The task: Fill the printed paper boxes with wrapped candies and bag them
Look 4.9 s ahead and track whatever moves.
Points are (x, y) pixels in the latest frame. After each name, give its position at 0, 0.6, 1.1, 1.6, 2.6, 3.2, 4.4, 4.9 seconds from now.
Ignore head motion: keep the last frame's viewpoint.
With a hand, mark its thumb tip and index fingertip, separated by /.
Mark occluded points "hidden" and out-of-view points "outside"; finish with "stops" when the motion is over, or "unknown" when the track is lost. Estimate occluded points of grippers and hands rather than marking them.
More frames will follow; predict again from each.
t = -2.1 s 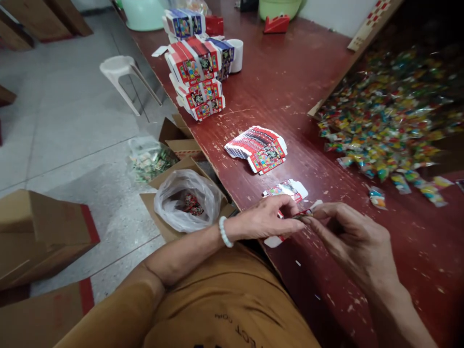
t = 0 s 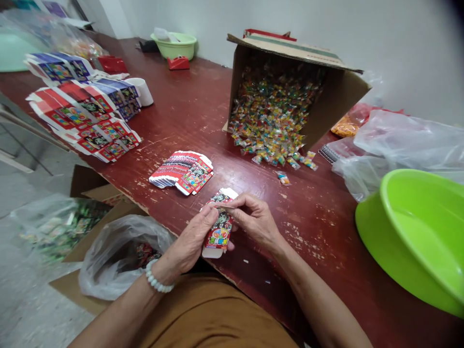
red printed paper box: (219, 230) (215, 231) (213, 270) (172, 275) (203, 240) (205, 240) (205, 243) (199, 245)
colorful wrapped candy: (283, 178) (283, 178) (268, 187) (245, 202) hidden hidden hidden hidden
left hand: (221, 207)/(227, 207) (217, 205)/(226, 199) (221, 247)/(223, 241) (172, 281)/(181, 271) (203, 219)/(216, 224) (209, 214)/(221, 220) (207, 212)/(223, 210) (206, 216)/(217, 213)
right hand: (227, 209)/(226, 211) (224, 208)/(226, 213) (277, 173)/(278, 172) (250, 197)/(243, 198) (213, 220)/(217, 217) (217, 221)/(214, 212) (207, 227)/(209, 228) (199, 248)/(198, 234)

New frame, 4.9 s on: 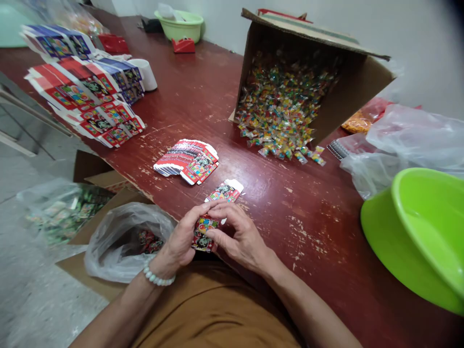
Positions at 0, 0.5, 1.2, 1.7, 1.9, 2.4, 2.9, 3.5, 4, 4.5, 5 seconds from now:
red printed paper box: (224, 193) (222, 198) (220, 206) (224, 216) (224, 217) (225, 214) (224, 201) (232, 201) (225, 193) (231, 196) (232, 197)
left hand: (212, 204)/(222, 203) (172, 211)/(175, 198) (233, 225)/(235, 224) (242, 245)/(233, 242) (242, 241)/(235, 237) (241, 237)/(237, 226) (232, 221)/(235, 209) (236, 202)/(239, 197) (232, 202)/(226, 209) (233, 205)/(231, 207) (235, 201)/(221, 186)
right hand: (206, 236)/(204, 221) (223, 198)/(232, 187) (228, 200)/(231, 204) (227, 217)/(230, 215) (227, 214)/(232, 215) (226, 216)/(230, 211) (227, 219)/(220, 184) (236, 192)/(226, 193) (237, 194)/(241, 182) (227, 202)/(228, 200) (238, 189)/(238, 185)

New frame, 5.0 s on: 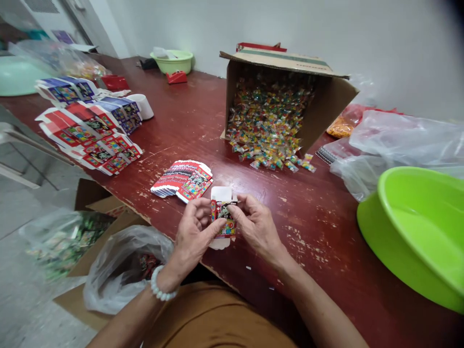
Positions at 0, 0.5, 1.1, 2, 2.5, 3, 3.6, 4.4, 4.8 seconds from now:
red printed paper box: (223, 216) (221, 234) (218, 236) (218, 237) (207, 250) (197, 262) (220, 233) (211, 242) (213, 248)
colorful wrapped candy: hidden hidden hidden hidden hidden (274, 172) (226, 225) hidden hidden
left hand: (227, 218)/(214, 204) (219, 217)/(219, 215) (218, 205)/(229, 203) (218, 205)/(224, 203) unknown
right hand: (229, 207)/(230, 202) (227, 211)/(230, 212) (224, 214)/(224, 220) (222, 230)/(216, 230) (300, 155)/(306, 150) (274, 174)/(272, 174) (229, 230)/(229, 223) (227, 219)/(226, 211) (219, 224)/(217, 224)

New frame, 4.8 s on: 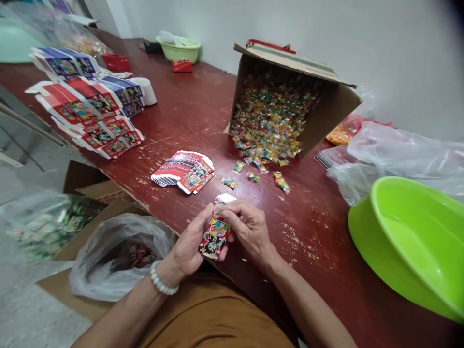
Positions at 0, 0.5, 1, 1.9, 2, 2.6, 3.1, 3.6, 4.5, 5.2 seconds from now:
red printed paper box: (215, 237) (211, 234) (206, 231) (208, 228) (209, 228) (208, 231) (211, 232) (210, 234) hidden hidden
red printed paper box: (224, 200) (224, 200) (224, 200) (224, 200) (224, 200) (224, 200) (224, 200) (224, 200) (218, 216) (218, 222)
left hand: (216, 206)/(230, 218) (205, 202)/(228, 201) (207, 200)/(224, 199) (205, 202)/(217, 196) (205, 202)/(217, 197) (207, 205)/(217, 202) (206, 201)/(225, 202) (209, 201)/(227, 204) (151, 228)/(144, 216) (225, 230)/(231, 227)
right hand: (223, 215)/(220, 214) (214, 214)/(218, 218) (210, 219)/(214, 206) (214, 216)/(224, 205) (213, 215)/(223, 208) (216, 215)/(218, 216) (215, 220)/(213, 222) (214, 219)/(214, 222) (222, 208)/(228, 198) (225, 211)/(229, 214)

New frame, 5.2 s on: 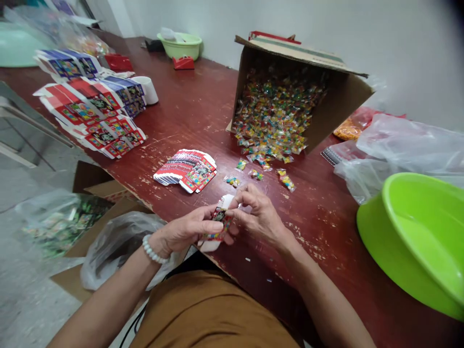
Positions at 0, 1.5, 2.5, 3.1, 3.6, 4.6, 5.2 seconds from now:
red printed paper box: (220, 221) (225, 212) (219, 231) (220, 226) (219, 228) (179, 245) (197, 237)
colorful wrapped candy: (232, 181) (232, 181) (232, 181) (232, 181) (232, 181) (215, 219) hidden
left hand: (227, 230)/(233, 226) (238, 214)/(231, 207) (224, 212)/(216, 203) (220, 200)/(233, 218) (221, 202)/(231, 218) (185, 253)/(194, 241) (201, 215)/(212, 215)
right hand: (227, 210)/(231, 213) (232, 202)/(232, 210) (227, 211)/(230, 210) (224, 209)/(225, 210) (224, 209)/(225, 213) (217, 212)/(212, 211) (220, 205)/(217, 200)

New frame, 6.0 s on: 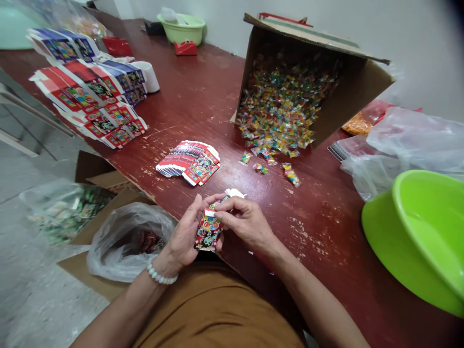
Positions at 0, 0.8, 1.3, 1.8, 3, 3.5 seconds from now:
red printed paper box: (208, 232) (153, 231) hidden hidden hidden hidden
red printed paper box: (232, 195) (221, 209) (222, 210) (227, 203) (220, 204) (227, 200)
left hand: (204, 194)/(226, 197) (156, 212)/(163, 201) (178, 215)/(171, 204) (223, 203)/(213, 207) (240, 217)/(237, 212) (233, 204)/(216, 184)
right hand: (214, 213)/(215, 216) (221, 209)/(225, 193) (220, 213)/(228, 203) (230, 203)/(243, 185) (227, 204)/(219, 192) (234, 192)/(244, 176)

